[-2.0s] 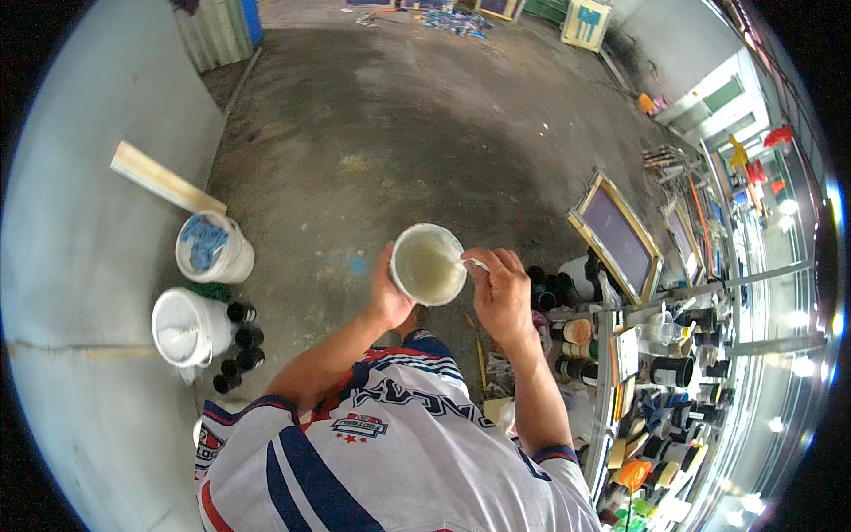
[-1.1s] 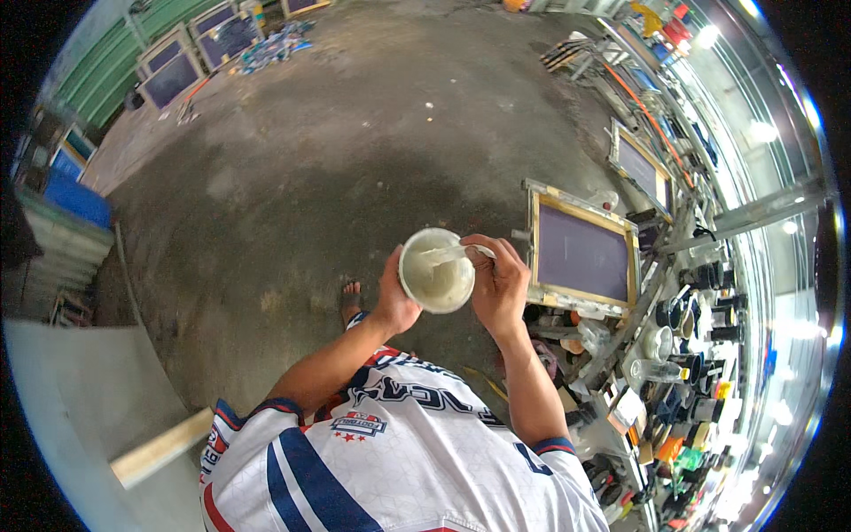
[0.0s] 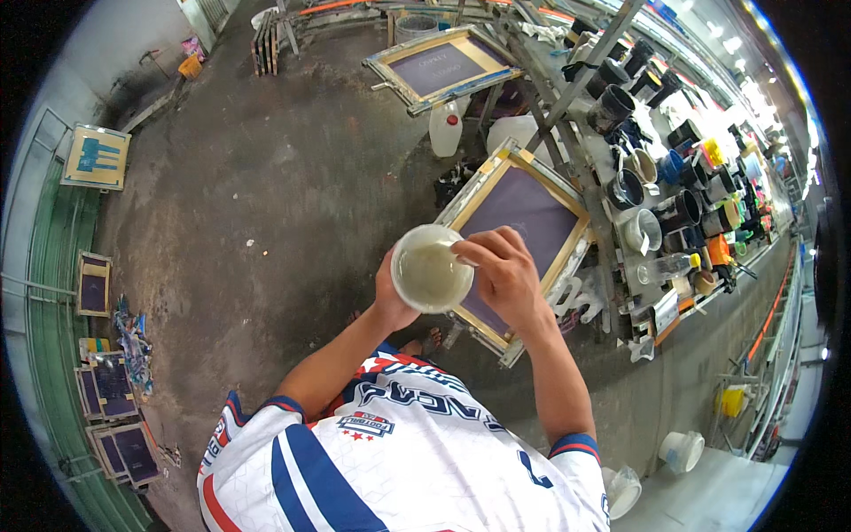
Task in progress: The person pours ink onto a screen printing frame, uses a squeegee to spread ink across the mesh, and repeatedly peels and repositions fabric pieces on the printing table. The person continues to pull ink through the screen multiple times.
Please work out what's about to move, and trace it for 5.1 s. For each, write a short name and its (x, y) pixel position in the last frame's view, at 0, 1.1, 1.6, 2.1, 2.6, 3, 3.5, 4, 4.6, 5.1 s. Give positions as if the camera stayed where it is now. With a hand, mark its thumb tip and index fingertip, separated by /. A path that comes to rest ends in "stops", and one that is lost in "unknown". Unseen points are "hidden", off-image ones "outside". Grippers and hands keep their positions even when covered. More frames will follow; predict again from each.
translucent plastic ink cup: (432, 269) (315, 121) (352, 56) (393, 32) (404, 33) (401, 29) (405, 37) (421, 34) (418, 35) (411, 36)
white stirring spatula: (453, 253) (294, 98) (360, 26) (402, 17) outside outside (416, 6) (430, 16) (417, 16) (412, 17)
left hand: (393, 249)/(431, 240) (294, 113)/(319, 109) (339, 44)/(362, 46) (382, 23)/(401, 26) (398, 23)/(415, 27) (398, 18)/(414, 24) (403, 23)/(415, 32) (413, 22)/(430, 30) (410, 23)/(426, 30) (406, 25)/(422, 32)
right hand: (474, 263)/(457, 250) (321, 101)/(298, 92) (370, 33)/(360, 23) (418, 11)/(418, 16) outside outside (420, 10)/(420, 5) (439, 13)/(437, 18) (425, 12)/(425, 16) (417, 17)/(419, 17)

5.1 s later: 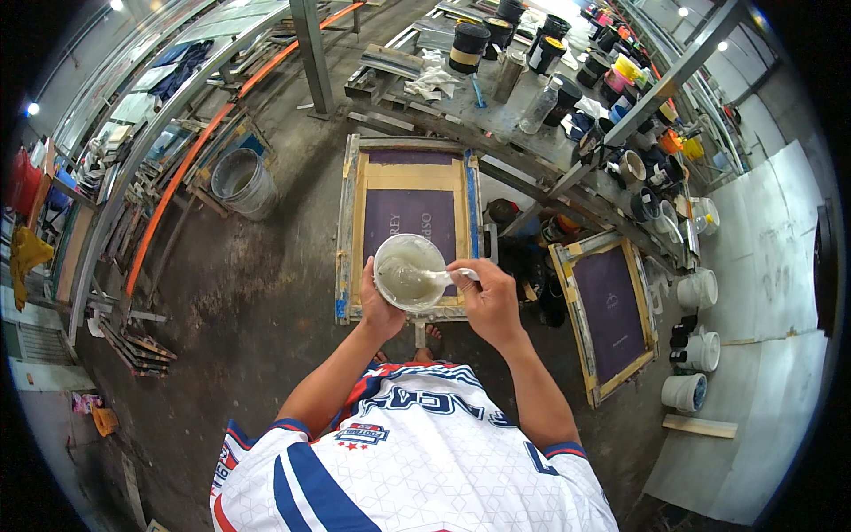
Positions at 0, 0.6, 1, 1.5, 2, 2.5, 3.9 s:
translucent plastic ink cup: (408, 273) (393, 267) (388, 266) (380, 256) (400, 260) (402, 256) (391, 229)
white stirring spatula: (441, 277) (446, 251) (430, 246) (417, 255) (437, 253) (442, 250) (429, 244)
left hand: (370, 258)/(407, 251) (359, 251)/(392, 244) (350, 247)/(386, 238) (352, 234)/(373, 229) (379, 238)/(391, 235) (383, 234)/(392, 230) (352, 223)/(375, 214)
right hand: (456, 274)/(453, 268) (471, 253)/(468, 241) (457, 249)/(452, 236) (435, 255)/(434, 245) (450, 257)/(450, 247) (454, 258)/(455, 249) (436, 253)/(432, 242)

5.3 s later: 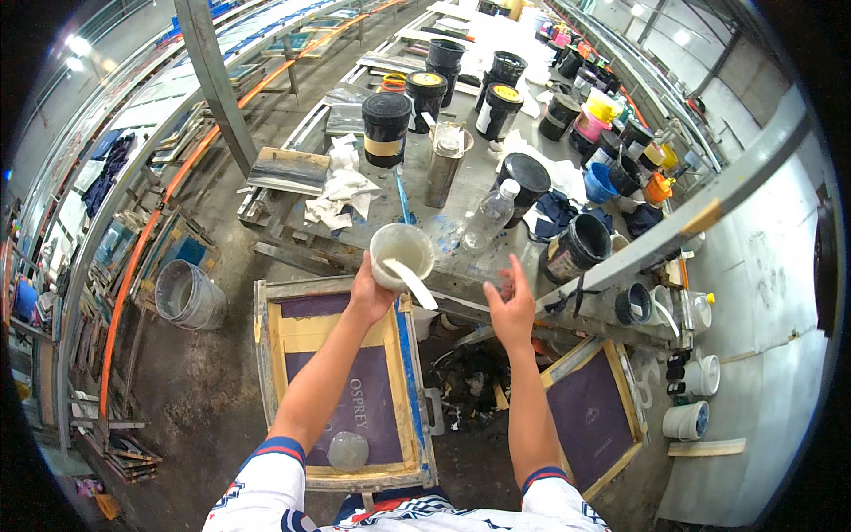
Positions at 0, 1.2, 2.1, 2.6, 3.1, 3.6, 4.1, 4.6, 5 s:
translucent plastic ink cup: (402, 255) (412, 228) stops
white stirring spatula: (411, 282) (394, 248) stops
clear plastic bottle: (489, 217) (460, 216) (453, 210) (450, 206) (448, 205) (452, 214) (472, 208) (507, 247) (500, 247)
left hand: (365, 253)/(393, 249) (227, 463)/(233, 460) (290, 501)/(295, 500) (305, 506)/(310, 506) (301, 504)/(305, 503) (294, 503)/(297, 502) (211, 365)/(216, 361) (282, 184)/(285, 143) (279, 191)/(278, 164)
right hand: (485, 287)/(509, 257) (478, 240)/(488, 204) (481, 225)/(481, 202) (480, 211)/(475, 195) (480, 209)/(474, 193) (478, 211)/(481, 199) (472, 239)/(493, 221) (482, 264)/(520, 245) (490, 275)/(527, 257)

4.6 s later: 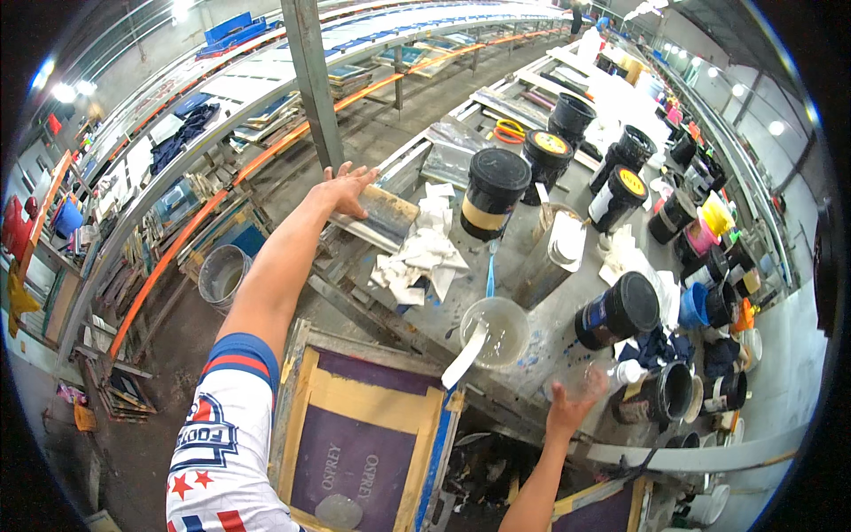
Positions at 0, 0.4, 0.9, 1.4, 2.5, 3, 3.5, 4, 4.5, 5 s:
wooden-handled squeegee: (379, 217) (370, 218) (368, 209) (156, 414) outside (179, 475) (141, 372) (212, 271) (380, 220) (407, 204)
gray metal squeegee: (449, 162) (449, 162) (449, 162) (449, 162) (449, 162) (449, 162) (449, 162) (449, 162) (449, 162) (477, 165)
left hand: (358, 218)/(372, 171) (352, 226)/(358, 193) (342, 213)/(344, 185) (150, 411)/(169, 412) outside (173, 475)/(185, 472) (139, 370)/(153, 377) (210, 261)/(217, 273) (386, 148)/(394, 149) (468, 160)/(481, 150)
right hand: (552, 382)/(597, 369) (556, 395)/(600, 385) (433, 481)/(443, 472) (449, 476)/(457, 466) (438, 476)/(457, 468) (197, 495)/(200, 489) (150, 394)/(155, 391) (200, 294)/(203, 304) (365, 230)/(362, 234) (335, 218)/(335, 231)

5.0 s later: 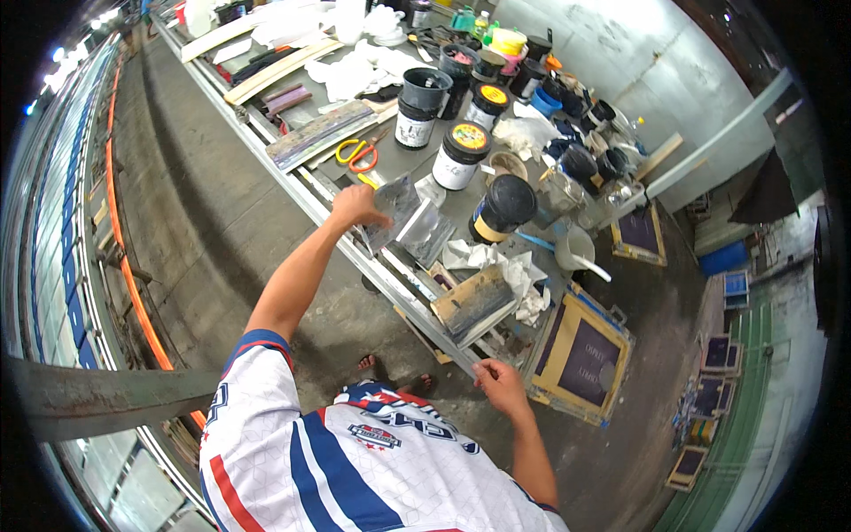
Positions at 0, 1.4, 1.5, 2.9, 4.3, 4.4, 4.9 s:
purple OSPREY screen frame with blue tape: (582, 356) (582, 356) (582, 356) (582, 356) outside outside outside
gray metal squeegee: (390, 213) (475, 342) (483, 349) (577, 418) outside outside outside
left hand: (389, 220)/(363, 200) (459, 340)/(462, 333) (465, 349)/(467, 339) (577, 424)/(581, 421) outside outside outside
right hand: (476, 368)/(475, 370) (524, 343)/(511, 348) (527, 352)/(514, 357) (699, 360)/(694, 349) outside outside outside

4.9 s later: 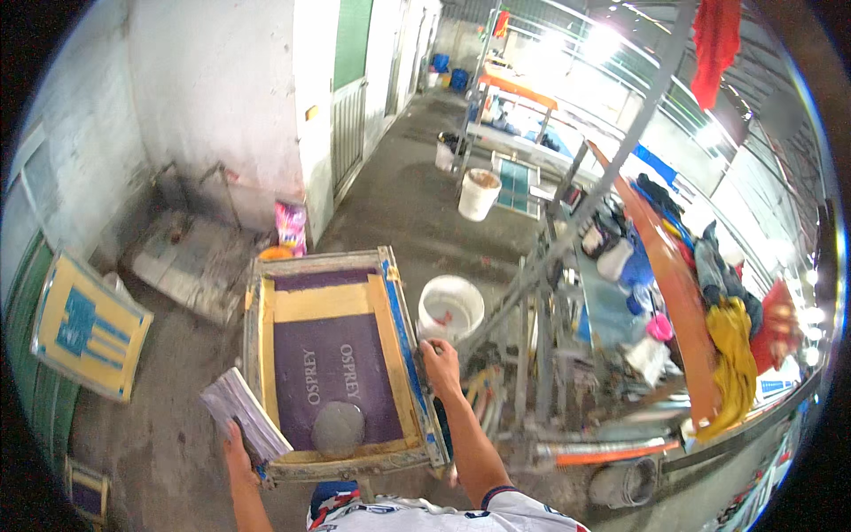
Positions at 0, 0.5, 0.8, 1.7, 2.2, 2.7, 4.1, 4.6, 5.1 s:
purple OSPREY screen frame with blue tape: (339, 366) (397, 206) (399, 159) (418, 98) (424, 87) (434, 80) (447, 65) (462, 70) (476, 75)
gray metal squeegee: (247, 415) (325, 213) (348, 170) (391, 99) (402, 89) (411, 83) (428, 65) (448, 69) (465, 74)
left hand: (229, 424)/(237, 426) (315, 209)/(318, 221) (341, 164)/(341, 176) (389, 96)/(389, 103) (398, 85)/(400, 91) (408, 79)/(409, 85) (426, 62)/(426, 66) (447, 67)/(448, 70) (464, 72)/(465, 75)
right hand: (421, 346)/(425, 347) (460, 224)/(462, 228) (452, 169)/(453, 173) (446, 106)/(448, 110) (446, 91)/(449, 93) (450, 82)/(451, 84) (459, 69)/(460, 71) (472, 72)/(473, 73) (484, 76)/(485, 78)

